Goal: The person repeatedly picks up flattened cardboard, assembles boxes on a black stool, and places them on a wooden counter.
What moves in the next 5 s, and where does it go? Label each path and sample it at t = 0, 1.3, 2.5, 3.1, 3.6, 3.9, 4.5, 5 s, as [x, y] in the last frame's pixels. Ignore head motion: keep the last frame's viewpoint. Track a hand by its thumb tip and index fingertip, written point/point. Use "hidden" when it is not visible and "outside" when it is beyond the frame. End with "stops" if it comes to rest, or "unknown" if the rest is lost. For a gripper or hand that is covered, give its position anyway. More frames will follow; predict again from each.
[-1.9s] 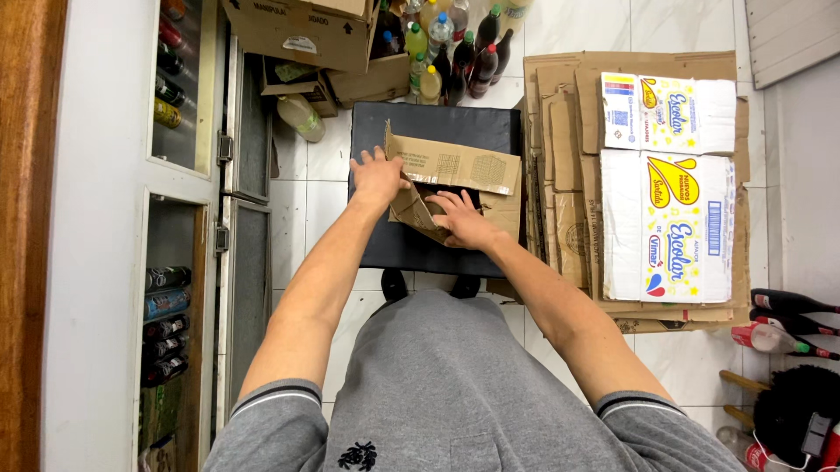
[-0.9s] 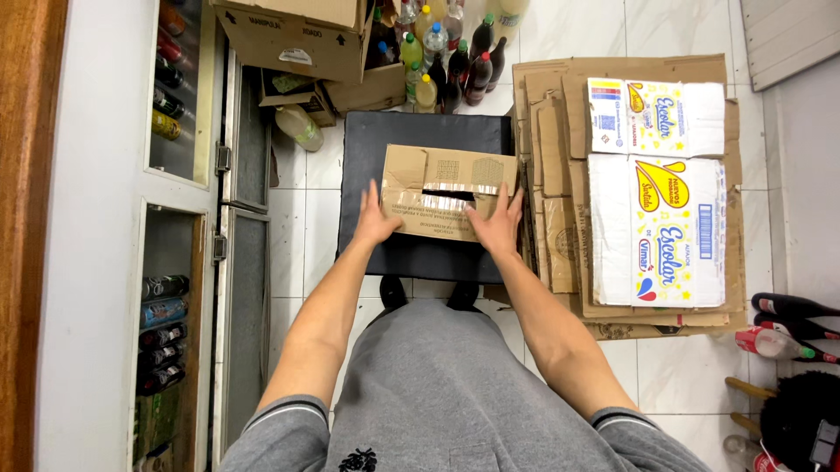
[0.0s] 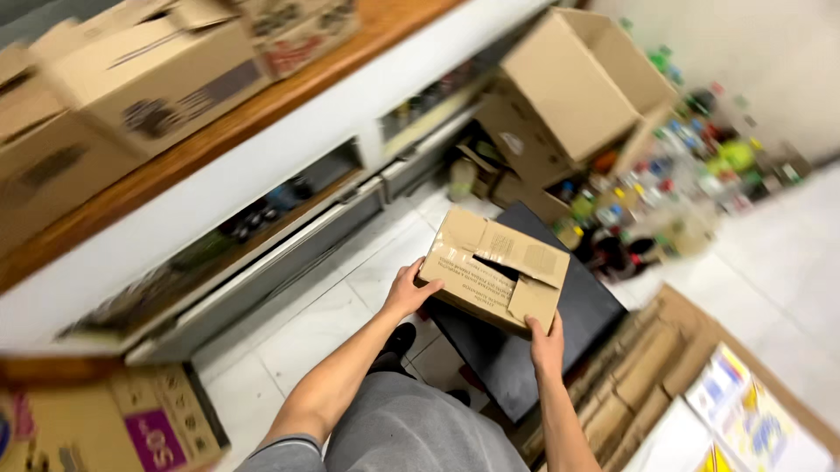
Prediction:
brown cardboard box with green Dia label: [496, 270] outside hidden hidden hidden hidden hidden hidden
white Escolar cardboard box: outside outside outside [699, 466] outside [680, 435] [557, 305] [520, 275]
left hand: [445, 285]/[424, 260] [64, 65]/[17, 52] [437, 293]/[441, 281] outside/[630, 422] [646, 443]/[649, 414] [599, 392]/[605, 368] [470, 286]/[475, 275] [495, 304]/[520, 277]
right hand: [524, 314]/[551, 305] outside [505, 339]/[510, 339] outside outside outside [631, 333]/[615, 329] [567, 280]/[562, 284]

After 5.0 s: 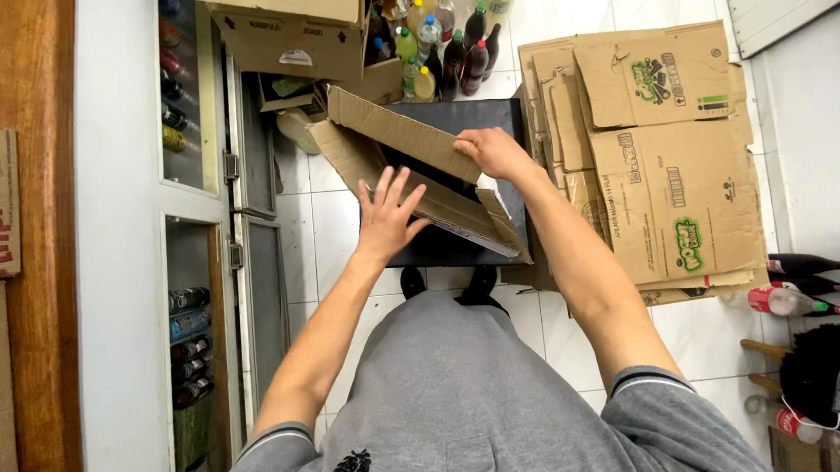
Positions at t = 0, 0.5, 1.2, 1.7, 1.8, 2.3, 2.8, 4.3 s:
white Escolar cardboard box: [420, 177] [426, 175] [436, 152] [439, 157] [446, 156] [453, 157] [467, 151] [455, 183]
left hand: [428, 218]/[421, 182] [428, 190]/[416, 151] [416, 172]/[403, 116] [359, 176]/[350, 133] [361, 175]/[356, 139] [390, 176]/[388, 160] [413, 147]/[406, 121] [413, 194]/[395, 157]
right hand: [454, 143]/[455, 147] [489, 163]/[523, 137] [464, 189]/[472, 161] [466, 151]/[442, 99] [445, 158]/[429, 115] [437, 206]/[420, 172] [438, 198]/[432, 160] [522, 177]/[535, 173]

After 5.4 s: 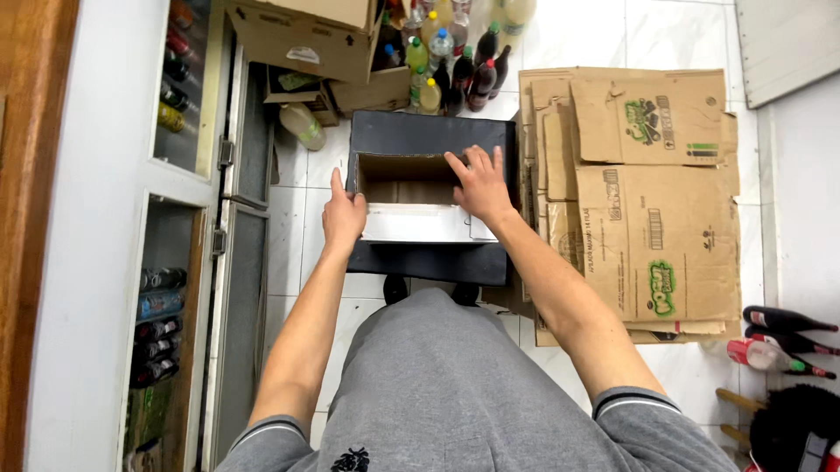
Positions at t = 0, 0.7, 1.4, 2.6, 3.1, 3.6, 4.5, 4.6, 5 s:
white Escolar cardboard box: [420, 199] [443, 205] [451, 201] [162, 329] outside outside outside outside outside
left hand: [362, 197]/[335, 169] [373, 221]/[369, 210] [404, 225]/[397, 193] outside outside outside outside outside [206, 361]/[183, 349]
right hand: [464, 193]/[448, 154] [431, 247]/[417, 220] [445, 226]/[458, 189] [179, 345]/[144, 307] outside outside outside outside [296, 310]/[298, 301]

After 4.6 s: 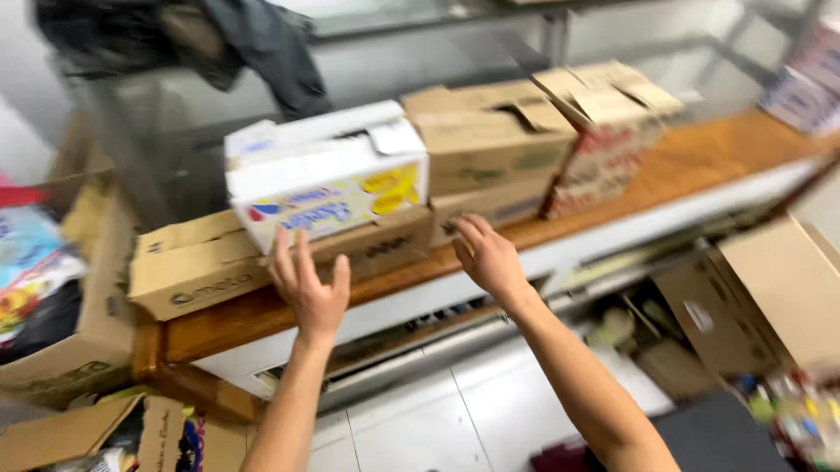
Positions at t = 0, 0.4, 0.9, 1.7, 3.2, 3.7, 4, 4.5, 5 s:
left hand: [341, 256]/[298, 229] [584, 402]/[591, 382] outside outside outside outside outside [790, 426]/[831, 404] [804, 445]/[825, 443]
right hand: [457, 243]/[454, 221] [634, 454]/[634, 450] outside outside outside outside outside outside outside

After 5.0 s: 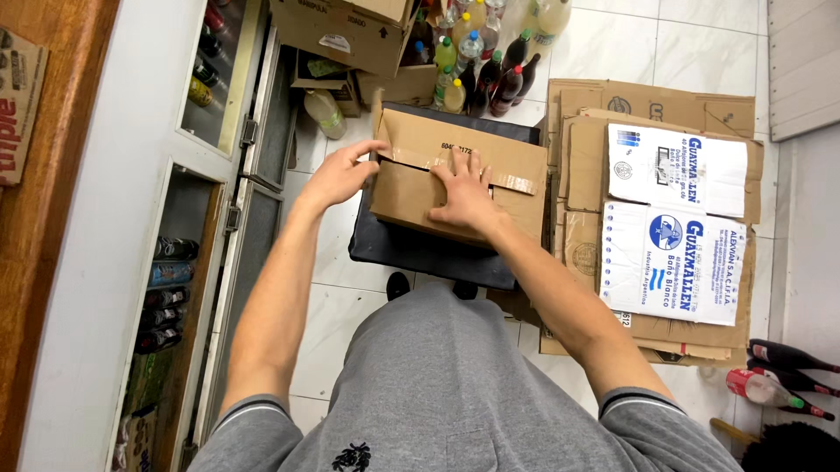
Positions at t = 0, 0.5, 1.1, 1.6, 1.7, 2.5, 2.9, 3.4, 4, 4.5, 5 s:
brown cardboard box with green cartoon logo: [457, 173] [448, 175] [471, 183] [466, 179] [465, 155] [463, 175] [462, 173] [452, 183] [454, 184] [456, 190] [462, 192]
left hand: [372, 161]/[385, 137] [403, 159]/[388, 146] [425, 196]/[429, 158] [422, 153]/[393, 138] [370, 131]/[372, 134] [399, 192]/[388, 152] [444, 190]/[446, 129] [411, 172]/[401, 130] [371, 179]/[366, 141] [394, 209]/[393, 194] [418, 194]/[409, 179]
right hand: [426, 217]/[430, 170] [433, 243]/[440, 223] [441, 220]/[459, 177] [536, 180]/[552, 185] [578, 175]/[562, 175] [543, 207]/[552, 207] [540, 222]/[544, 225] [499, 203]/[504, 203] [462, 211]/[438, 174] [436, 236]/[428, 210] [436, 242]/[436, 218]

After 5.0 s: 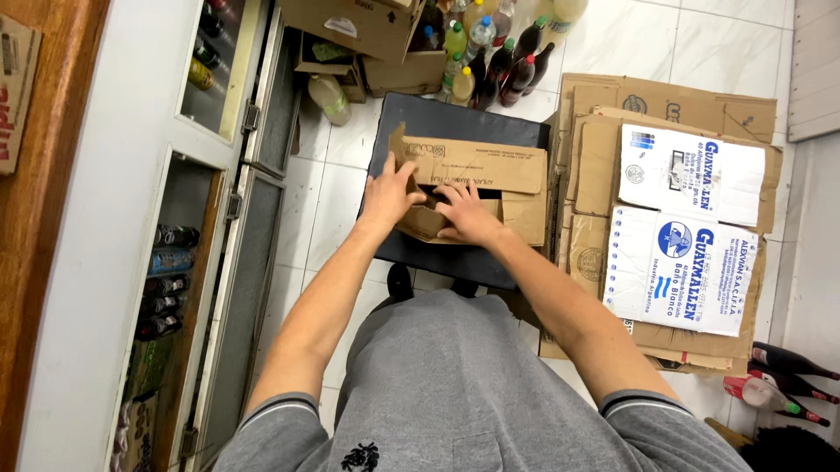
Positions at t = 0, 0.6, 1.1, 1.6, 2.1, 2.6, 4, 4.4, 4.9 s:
brown cardboard box with green cartoon logo: [466, 190] [466, 191] [463, 177] [463, 174] outside outside outside outside outside
left hand: [421, 191]/[413, 176] [421, 208]/[400, 169] [421, 196]/[390, 171] [415, 198]/[389, 177] [241, 111]/[176, 91] outside outside outside [377, 111]/[375, 97]
right hand: [438, 240]/[438, 215] [435, 222]/[443, 184] [521, 175]/[547, 181] [519, 155]/[531, 173] outside outside outside outside [428, 157]/[432, 156]

